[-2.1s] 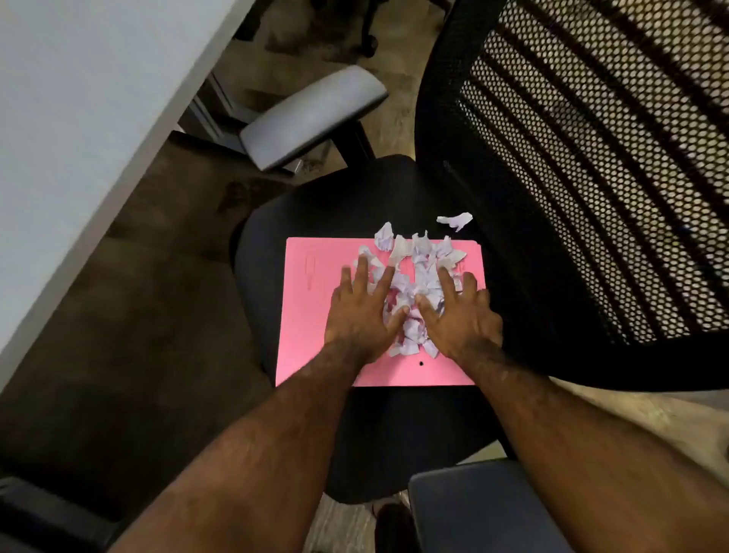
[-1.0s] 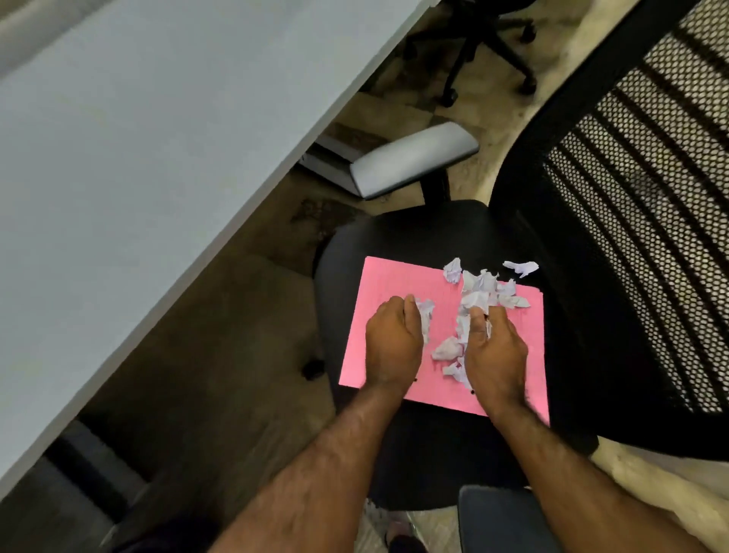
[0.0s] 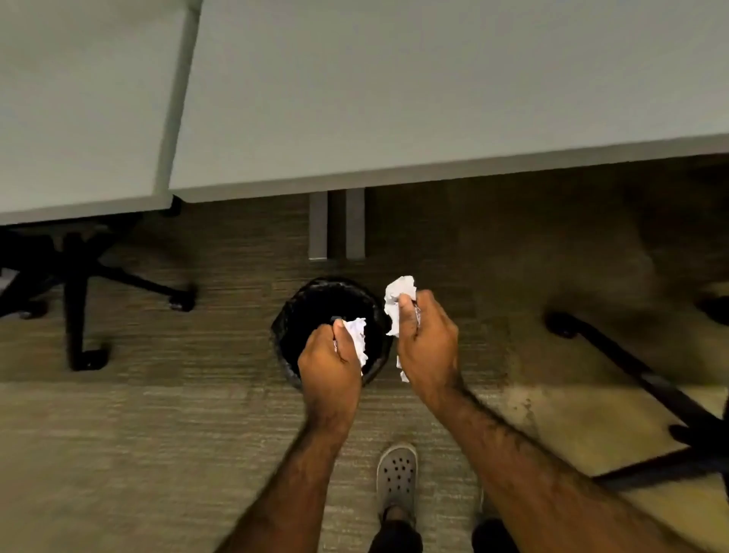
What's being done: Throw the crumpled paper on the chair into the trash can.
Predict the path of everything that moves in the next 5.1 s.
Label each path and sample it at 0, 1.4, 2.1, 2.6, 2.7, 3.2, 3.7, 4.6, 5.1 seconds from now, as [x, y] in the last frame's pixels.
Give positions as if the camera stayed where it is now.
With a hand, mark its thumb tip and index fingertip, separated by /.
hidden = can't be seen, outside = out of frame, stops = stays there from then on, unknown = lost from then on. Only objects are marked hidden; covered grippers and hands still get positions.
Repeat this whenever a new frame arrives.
left hand: [335, 323]/[342, 348] [351, 370]/[357, 386] unknown
right hand: [404, 299]/[407, 314] [374, 351]/[386, 328] unknown

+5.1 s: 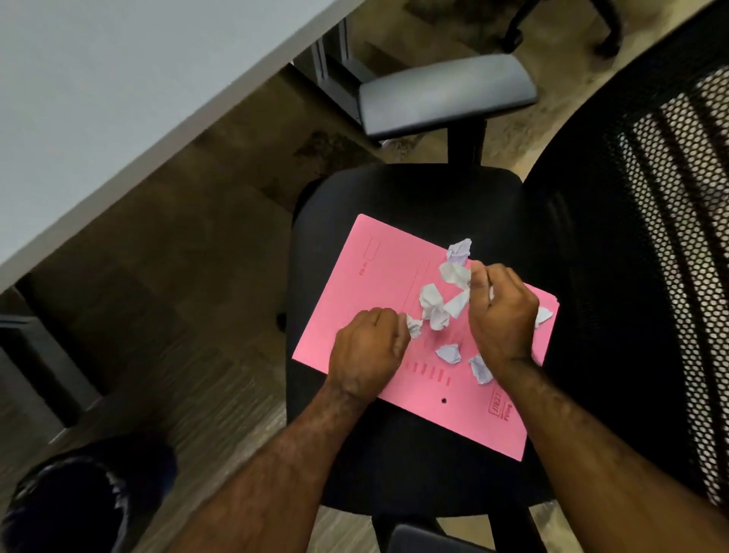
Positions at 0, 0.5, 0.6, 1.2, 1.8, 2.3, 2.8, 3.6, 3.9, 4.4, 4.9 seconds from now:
handful of crumpled paper: [411, 326] [118, 424] [31, 491] outside hidden hidden hidden hidden hidden hidden hidden
handful of crumpled paper: [460, 287] [153, 400] [73, 453] outside hidden hidden hidden hidden hidden hidden hidden
handful of crumpled paper: [434, 308] [434, 308] [434, 308] [434, 308] [434, 308] [434, 308] [434, 308] [434, 308] [401, 313] [340, 324] [268, 336]
handful of crumpled paper: [480, 369] [480, 369] [480, 369] [480, 369] [480, 369] [480, 369] [480, 369] [480, 369] [459, 354] [321, 414] [159, 485]
left hand: [401, 317]/[391, 336] [105, 417]/[119, 442] [20, 485]/[37, 509] outside outside outside [115, 447]/[123, 406] [474, 300]/[476, 242] [461, 315]/[462, 285] [409, 329]/[409, 317] [267, 304]/[263, 316]
right hand: [482, 268]/[477, 290] [174, 356]/[187, 385] [86, 411]/[111, 433] outside outside/[19, 520] outside [100, 433]/[138, 403] [493, 325]/[531, 296] [439, 347]/[466, 312] [436, 329]/[449, 338] [325, 313]/[345, 331]

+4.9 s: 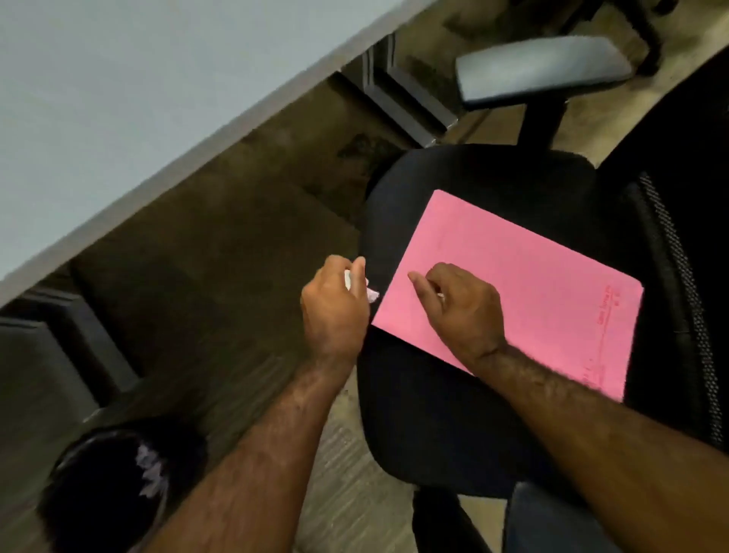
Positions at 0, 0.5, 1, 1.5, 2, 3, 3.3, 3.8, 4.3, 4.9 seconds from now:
handful of crumpled paper: [362, 288] outside hidden hidden hidden hidden hidden hidden hidden hidden
handful of crumpled paper: [247, 435] [60, 504] hidden hidden hidden hidden hidden hidden hidden hidden
small paper scrap: [180, 545] [180, 545] [180, 545] [180, 545] hidden hidden outside hidden hidden hidden
left hand: [358, 258]/[350, 273] outside/[5, 529] outside outside/[66, 547] outside outside outside outside [59, 551]/[42, 529] [216, 379]/[202, 339]
right hand: [416, 271]/[432, 293] [8, 504]/[52, 508] outside/[14, 535] outside/[61, 552] outside [207, 544]/[185, 552] outside [98, 548]/[96, 515] [43, 535]/[76, 495] [216, 365]/[254, 336]

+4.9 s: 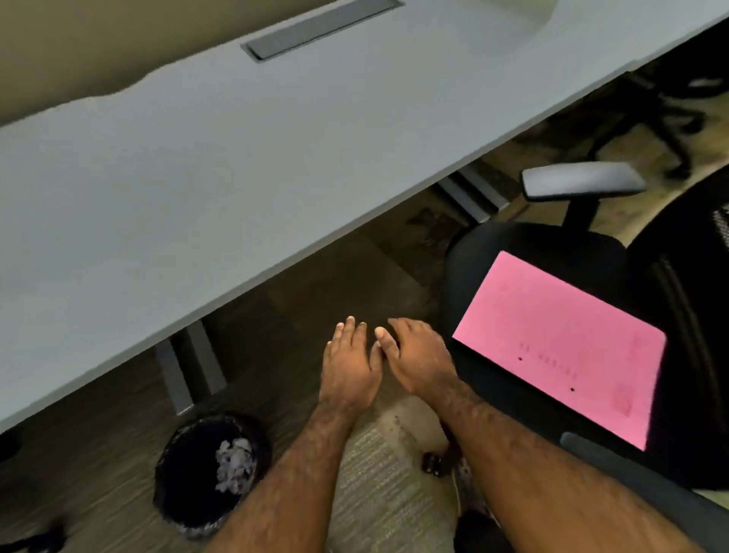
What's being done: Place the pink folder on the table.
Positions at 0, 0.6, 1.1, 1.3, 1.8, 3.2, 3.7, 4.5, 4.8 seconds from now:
pink folder: [566, 345] [566, 345] [550, 342] [554, 333] [507, 243] [207, 89] [213, 72] [215, 80] [213, 83]
left hand: [377, 340]/[361, 319] [511, 336]/[479, 308] [465, 331]/[457, 318] [460, 321]/[459, 304] [377, 221]/[358, 174] [159, 110]/[142, 93] [168, 75]/[161, 70] [180, 86]/[176, 81] [186, 97]/[169, 92]
right hand: [380, 330]/[391, 323] [584, 341]/[609, 336] [622, 382]/[644, 393] [641, 385]/[636, 385] [619, 331]/[607, 323] [292, 92]/[291, 80] [281, 74]/[277, 68] [261, 84]/[272, 81] [245, 82]/[262, 71]

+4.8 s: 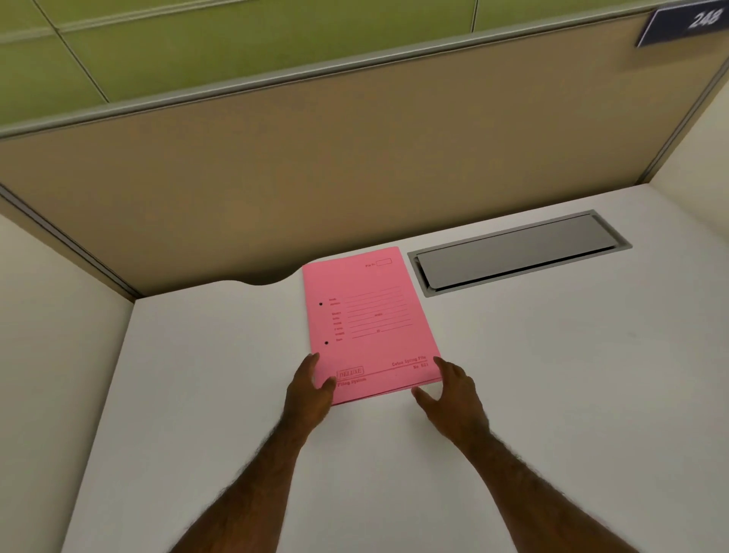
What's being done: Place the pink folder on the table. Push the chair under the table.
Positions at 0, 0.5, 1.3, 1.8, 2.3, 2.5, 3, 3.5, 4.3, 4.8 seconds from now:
left hand: [334, 379]/[316, 354] [312, 493]/[293, 452] outside unknown
right hand: [412, 388]/[435, 359] [405, 498]/[433, 443] outside unknown

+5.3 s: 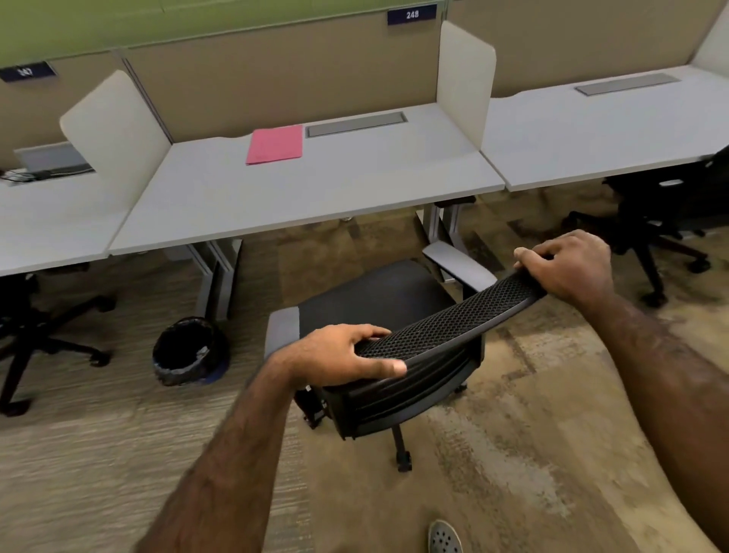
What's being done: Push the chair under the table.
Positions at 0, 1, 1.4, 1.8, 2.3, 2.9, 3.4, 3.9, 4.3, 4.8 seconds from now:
black mesh office chair: [399, 342] [401, 346] [389, 342] [381, 342] [363, 352] [370, 372] [349, 366] [312, 349] [282, 327] [257, 292]
left hand: [406, 362]/[397, 331] [294, 354]/[283, 331] [297, 347]/[283, 336] unknown

